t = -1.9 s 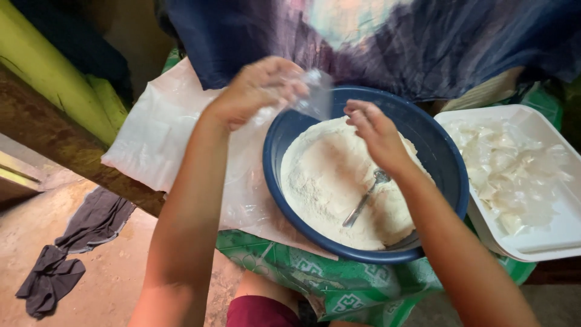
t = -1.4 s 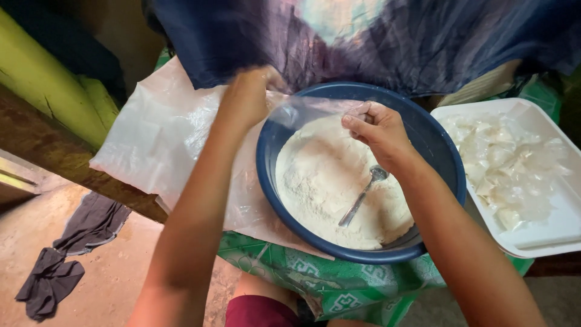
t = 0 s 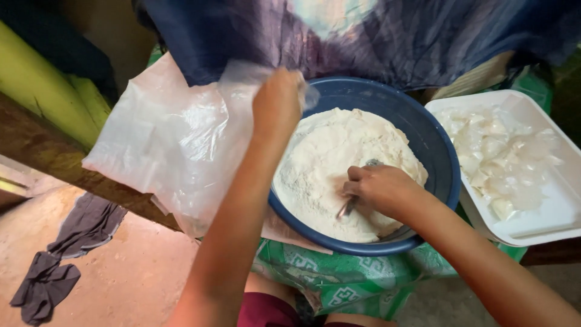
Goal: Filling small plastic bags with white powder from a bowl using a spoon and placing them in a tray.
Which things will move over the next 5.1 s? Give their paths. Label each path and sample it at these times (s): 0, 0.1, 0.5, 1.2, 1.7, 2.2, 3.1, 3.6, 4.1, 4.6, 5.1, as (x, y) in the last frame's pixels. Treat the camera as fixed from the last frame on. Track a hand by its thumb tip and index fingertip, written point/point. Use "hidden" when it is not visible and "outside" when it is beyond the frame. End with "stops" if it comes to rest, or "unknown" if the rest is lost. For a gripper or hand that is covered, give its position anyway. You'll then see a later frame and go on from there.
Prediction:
metal spoon: (350, 203) (360, 187) (377, 109) (342, 144) (361, 109) (357, 134) (351, 181) stops
small clear plastic bag: (272, 86) (307, 99) (308, 102) (308, 105) (314, 119) (317, 124) (317, 115) (345, 74) (333, 123) (318, 107) (340, 131)
left hand: (300, 92)/(299, 94) (306, 104)/(305, 104) (306, 104)/(302, 101) (312, 106)/(310, 106) (315, 115)/(319, 114) (321, 118)/(321, 118) (321, 94)/(319, 90) (362, 119)/(345, 79) (329, 134)/(331, 124) (315, 94)/(314, 92) (337, 130)/(341, 124)
right hand: (363, 193)/(350, 192) (368, 185)/(365, 181) (392, 88)/(391, 97) (354, 124)/(352, 128) (390, 91)/(381, 93) (332, 86)/(340, 85) (343, 127)/(349, 107) (360, 49)/(364, 46) (346, 140)/(349, 118) (328, 121)/(321, 134) (344, 116)/(344, 110)

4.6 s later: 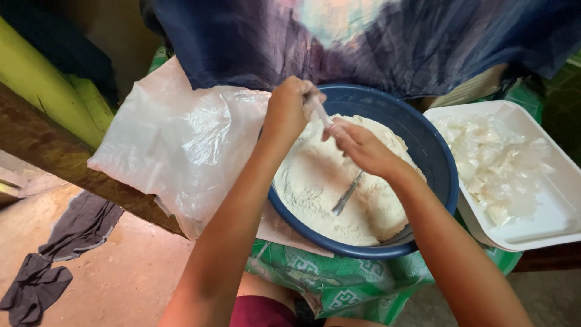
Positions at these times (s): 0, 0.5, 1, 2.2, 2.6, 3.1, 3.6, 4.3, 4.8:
small clear plastic bag: (321, 113) (341, 137) (334, 118) (336, 109) (342, 116) hidden hidden hidden hidden
small clear plastic bag: hidden hidden hidden hidden hidden hidden hidden (213, 93) (266, 86)
left hand: (318, 100)/(317, 98) (339, 136)/(343, 129) (331, 115)/(337, 102) (340, 115)/(338, 110) (338, 111)/(333, 112) (234, 104)/(218, 96) (212, 84)/(205, 87) (222, 105)/(215, 93) (242, 98)/(262, 93)
right hand: (331, 127)/(324, 139) (346, 122)/(346, 116) (331, 125)/(342, 120) (346, 112)/(350, 111) (340, 113)/(344, 113) (507, 101)/(518, 105) (442, 117)/(459, 104) (362, 135)/(369, 124) (351, 131)/(352, 117)

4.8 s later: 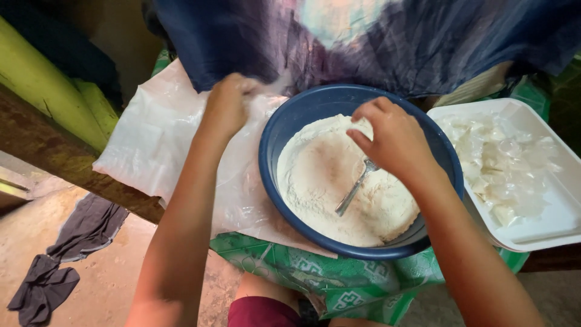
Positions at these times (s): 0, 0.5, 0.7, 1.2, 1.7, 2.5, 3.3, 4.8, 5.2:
metal spoon: (357, 186) (357, 186) (357, 186) (357, 186) (357, 186) (350, 194) (352, 124) (357, 112) (354, 115)
small clear plastic bag: (268, 88) (312, 124) (315, 125) (339, 121) (334, 115) (319, 102) (314, 103) (337, 125) (344, 126)
left hand: (244, 101)/(263, 96) (306, 118)/(316, 117) (301, 121)/(309, 121) (338, 123)/(335, 118) (336, 117)/(334, 114) (315, 98)/(316, 96) (312, 100)/(311, 97) (341, 125)/(334, 121) (343, 126)/(335, 124)
right hand: (353, 133)/(355, 119) (353, 121)/(347, 107) (343, 130)/(342, 121) (347, 126)/(349, 123) (343, 124)/(346, 117) (358, 190)/(349, 188) (379, 108)/(372, 112) (364, 73)/(373, 85) (358, 67)/(369, 78)

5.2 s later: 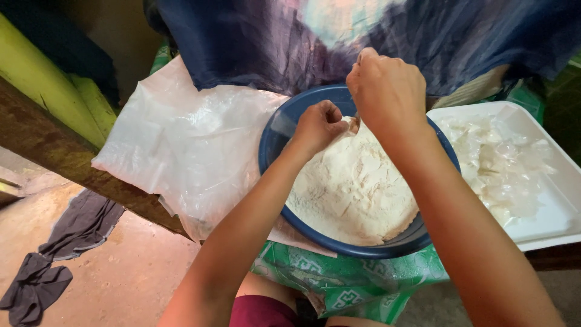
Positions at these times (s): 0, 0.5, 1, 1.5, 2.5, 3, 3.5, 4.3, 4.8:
metal spoon: (357, 114) (405, 85) (364, 144) (404, 102) (395, 80) (363, 192) stops
small clear plastic bag: (345, 125) (332, 118) (333, 122) (330, 123) (334, 123) (337, 122) (340, 125) (356, 87) (339, 136)
left hand: (343, 125)/(336, 123) (333, 108)/(323, 103) (331, 106)/(325, 102) (331, 106)/(327, 105) (334, 102)/(323, 103) (339, 99)/(326, 95) (332, 90)/(325, 95) (361, 123)/(366, 121) (337, 139)/(341, 141)
right hand: (360, 66)/(371, 78) (439, 52)/(429, 70) (385, 123)/(377, 133) (458, 77)/(442, 87) (409, 61)/(413, 67) (355, 160)/(356, 139) (359, 100)/(363, 97) (374, 40)/(381, 38) (356, 142)/(350, 116)

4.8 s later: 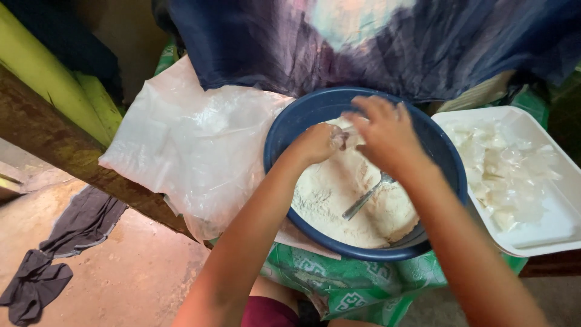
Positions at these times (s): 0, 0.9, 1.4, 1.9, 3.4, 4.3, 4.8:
small clear plastic bag: (343, 138) (360, 134) (346, 117) (360, 111) (429, 97) hidden hidden
small clear plastic bag: hidden hidden hidden hidden hidden (229, 106) (317, 79)
left hand: (341, 141)/(345, 144) (350, 115)/(358, 113) (348, 120)/(349, 107) (351, 119)/(353, 111) (347, 116)/(338, 105) (235, 121)/(226, 112) (294, 62)/(295, 63)
right hand: (360, 144)/(355, 118) (357, 136)/(340, 139) (346, 127)/(359, 111) (351, 123)/(361, 126) (452, 90)/(456, 90) (388, 105)/(389, 95) (363, 119)/(361, 110)

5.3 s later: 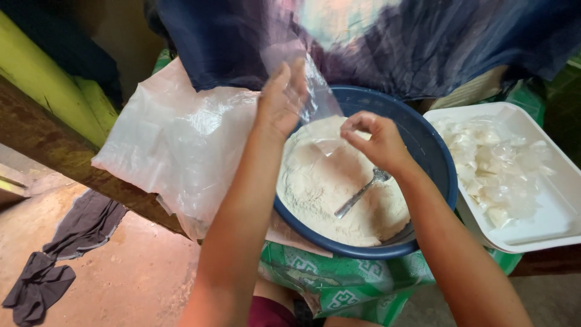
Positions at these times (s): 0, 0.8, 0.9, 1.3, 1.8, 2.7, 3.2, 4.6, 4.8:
metal spoon: (362, 193) (362, 193) (362, 193) (362, 193) (362, 193) (362, 193) (362, 193) (352, 133) (352, 147)
small clear plastic bag: (309, 91) (304, 120) (309, 123) (320, 134) (326, 127) (325, 133) (308, 118) stops
left hand: (287, 65)/(288, 65) (294, 118)/(298, 120) (299, 119)/(301, 123) (307, 121)/(307, 129) (340, 132)/(330, 127) (329, 143)/(331, 132) (303, 115)/(315, 108) (307, 123)/(313, 116) (307, 128)/(313, 120)
right hand: (341, 134)/(344, 126) (342, 124)/(334, 134) (338, 127)/(332, 136) (332, 137)/(329, 138) (334, 135)/(336, 139) (344, 120)/(344, 129) (340, 141)/(344, 147) (376, 108)/(371, 120) (365, 126)/(363, 135)

